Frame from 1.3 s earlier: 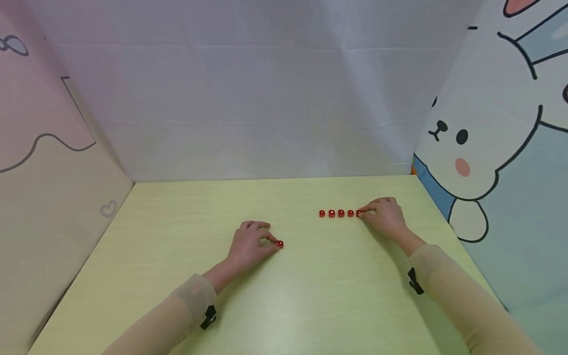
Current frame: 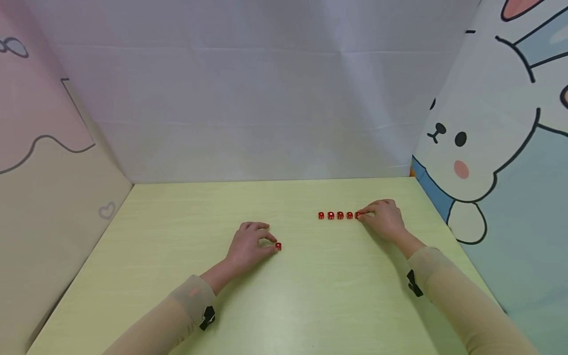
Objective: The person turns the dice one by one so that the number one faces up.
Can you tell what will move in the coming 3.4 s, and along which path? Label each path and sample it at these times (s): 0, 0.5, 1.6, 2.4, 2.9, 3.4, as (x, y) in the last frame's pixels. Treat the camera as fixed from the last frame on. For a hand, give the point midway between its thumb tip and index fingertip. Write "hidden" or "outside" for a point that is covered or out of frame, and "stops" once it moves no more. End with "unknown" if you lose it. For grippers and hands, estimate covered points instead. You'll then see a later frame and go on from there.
small red die: (279, 247) (278, 244) (301, 209) (310, 209) (311, 214) hidden
left hand: (275, 248) (276, 246) (298, 212) (306, 210) (308, 215) unknown

